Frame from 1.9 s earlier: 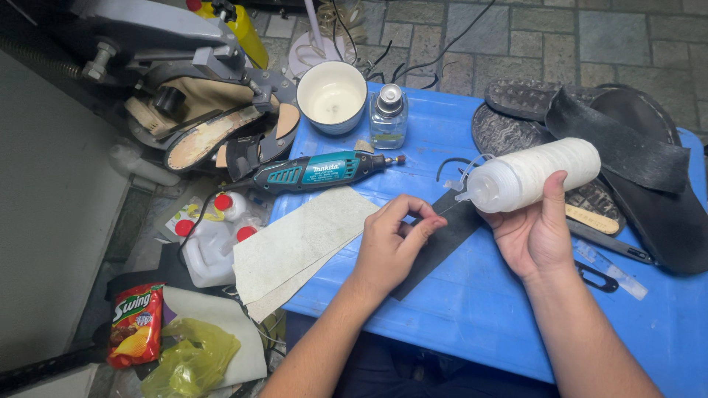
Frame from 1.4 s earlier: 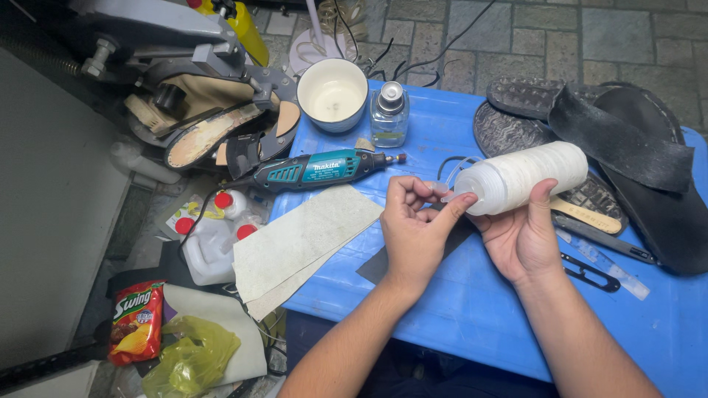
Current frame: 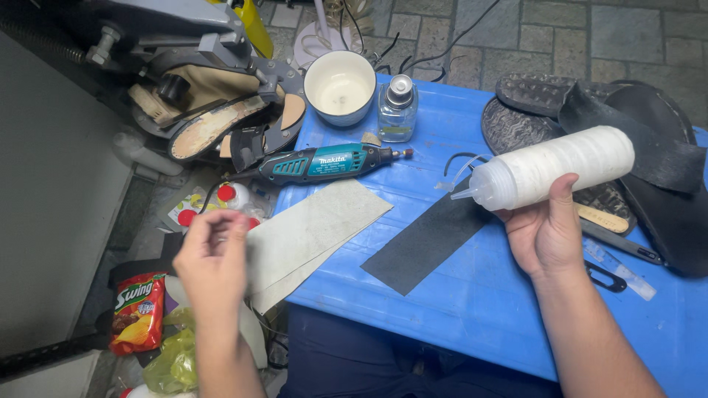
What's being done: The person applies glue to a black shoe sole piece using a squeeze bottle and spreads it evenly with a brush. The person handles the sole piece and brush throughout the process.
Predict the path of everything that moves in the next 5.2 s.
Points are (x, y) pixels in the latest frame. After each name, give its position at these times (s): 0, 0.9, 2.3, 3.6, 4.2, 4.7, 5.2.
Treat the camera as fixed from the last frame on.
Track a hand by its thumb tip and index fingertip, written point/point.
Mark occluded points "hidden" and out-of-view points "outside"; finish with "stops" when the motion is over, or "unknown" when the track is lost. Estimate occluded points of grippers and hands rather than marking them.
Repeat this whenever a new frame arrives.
white glue squeeze bottle: (550, 168) (524, 185) (467, 192) (550, 154) (577, 152) (558, 165) (530, 171)
left hand: (242, 218)/(235, 214) (425, 233)/(419, 198) (382, 239)/(383, 244) (448, 199)/(449, 185) (469, 198)/(470, 183) (454, 214)/(456, 200) (433, 217)/(433, 198)
right hand: (577, 176)/(534, 156) (505, 220)/(516, 168) (439, 224)/(454, 184) (509, 176)/(538, 146) (530, 175)/(564, 144) (520, 188)/(543, 156) (486, 198)/(515, 170)

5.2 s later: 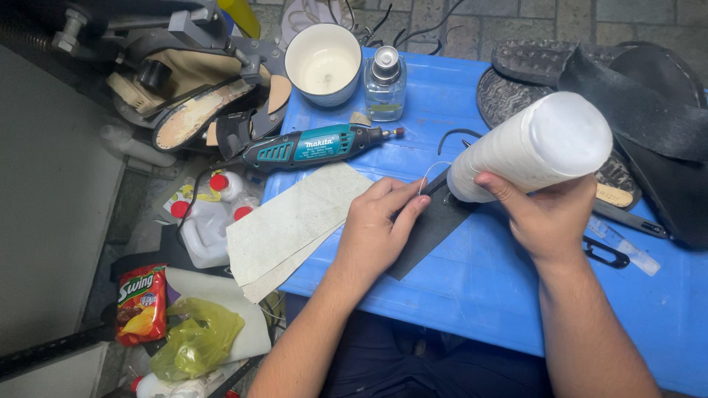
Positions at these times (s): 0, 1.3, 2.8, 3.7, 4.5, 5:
white glue squeeze bottle: (529, 148) (464, 187) (487, 170) (516, 164) (485, 44) (465, 70)
wooden-handled flat brush: (612, 196) (612, 196) (612, 196) (612, 196) (567, 170) (585, 153)
left hand: (425, 200)/(425, 181) (360, 255)/(363, 250) (369, 225)/(373, 209) (413, 212)/(405, 203) (503, 75)/outside (498, 99)/outside
right hand: (481, 179)/(513, 147) (437, 217)/(449, 178) (466, 187)/(475, 156) (526, 167)/(502, 146) (597, 178)/(598, 164) (607, 175)/(610, 163)

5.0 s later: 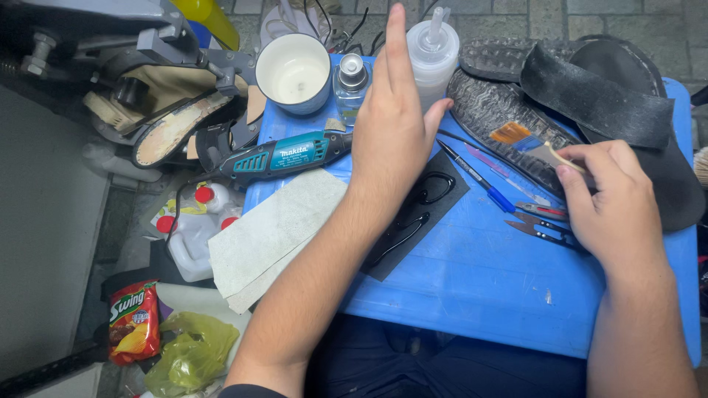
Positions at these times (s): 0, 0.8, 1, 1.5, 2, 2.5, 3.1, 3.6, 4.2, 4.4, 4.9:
wooden-handled flat brush: (542, 150) (483, 204) (412, 232) (433, 179) (440, 185) (431, 187) (475, 155) (483, 160) (504, 190) (508, 194) (488, 195)
left hand: (448, 106)/(390, 13) (407, 270)/(373, 209) (409, 270)/(373, 208) (405, 270)/(371, 210) (407, 267)/(372, 210) (407, 267)/(373, 210) (406, 267)/(373, 212) (406, 266)/(374, 211) (405, 264)/(375, 211) (406, 264)/(377, 210) (407, 256)/(376, 197)
right hand: (563, 171)/(564, 159) (461, 201)/(470, 195) (405, 232)/(407, 215) (422, 187)/(430, 179) (426, 188)/(433, 183) (420, 191)/(426, 181) (460, 155)/(462, 151) (464, 162)/(467, 156) (482, 188)/(486, 183) (486, 192)/(490, 186) (473, 196)/(474, 189)

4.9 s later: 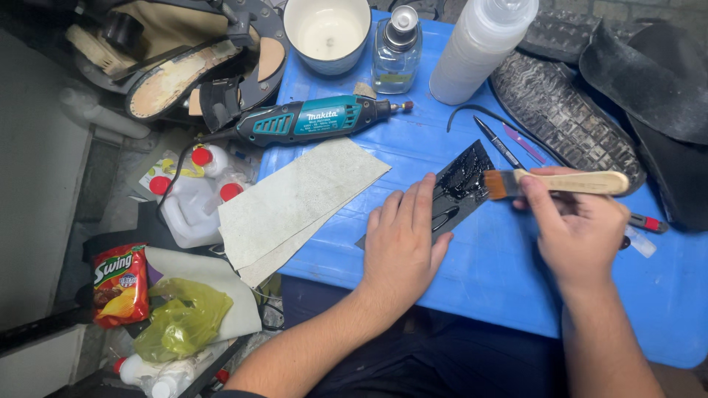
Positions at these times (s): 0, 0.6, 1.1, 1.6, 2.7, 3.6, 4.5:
black rectangular sole piece: (445, 199) (445, 199) (445, 199) (445, 199) (445, 199) (436, 202) (459, 186)
wooden-handled flat brush: (555, 184) (488, 216) (502, 221) (470, 187) (524, 146) (473, 184) (448, 210)
left hand: (449, 242)/(427, 175) (431, 261)/(402, 196) (428, 256)/(401, 198) (431, 256)/(402, 198) (430, 258)/(402, 205) (435, 255)/(406, 204) (428, 267)/(388, 215)
right hand: (531, 183)/(532, 175) (473, 216)/(483, 203) (479, 222)/(480, 213) (455, 190)/(462, 183) (502, 151)/(507, 143) (455, 186)/(461, 176) (429, 218)/(437, 208)

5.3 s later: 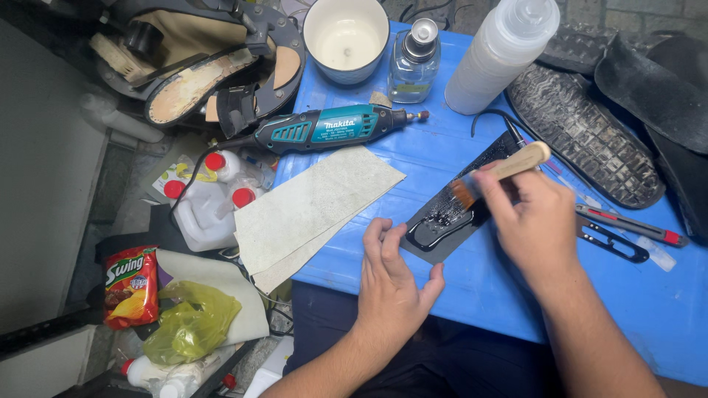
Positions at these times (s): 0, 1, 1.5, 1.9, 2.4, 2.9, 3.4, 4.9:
wooden-handled flat brush: (501, 171) (532, 201) (487, 233) (550, 192) (562, 194) (490, 218) (506, 221) (519, 213)
right hand: (480, 177)/(484, 170) (508, 201)/(513, 191) (474, 235)/(471, 222) (531, 200)/(534, 181) (545, 192)/(547, 177) (473, 224)/(476, 206) (491, 222)/(496, 209) (505, 218)/(502, 205)

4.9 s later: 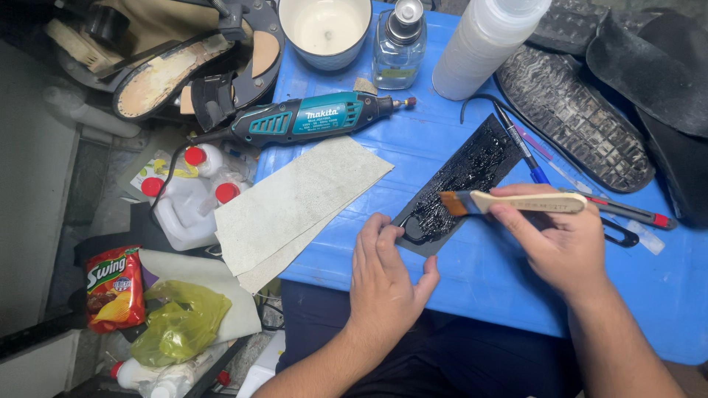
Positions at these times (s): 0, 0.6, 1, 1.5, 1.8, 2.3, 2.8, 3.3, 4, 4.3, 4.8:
wooden-handled flat brush: (513, 203) (512, 220) (522, 199) (486, 207) (502, 215) (514, 209) (542, 213) (518, 243) (496, 240) (487, 200) (459, 206)
left hand: (432, 260)/(397, 227) (431, 260)/(396, 227) (432, 262)/(398, 227) (452, 264)/(414, 229) (460, 265)/(422, 232) (461, 264)/(424, 235) (461, 265)/(423, 234) (460, 263)/(423, 234) (401, 262)/(386, 253) (408, 261)/(390, 253) (410, 263)/(392, 258)
right hand: (498, 209)/(496, 196) (492, 228)/(493, 208) (508, 210)/(505, 198) (476, 217)/(484, 200) (484, 224)/(488, 208) (501, 216)/(505, 204) (534, 221)/(534, 211) (514, 252)/(509, 237) (485, 252)/(485, 237) (476, 213)/(479, 198) (455, 219)/(454, 206)

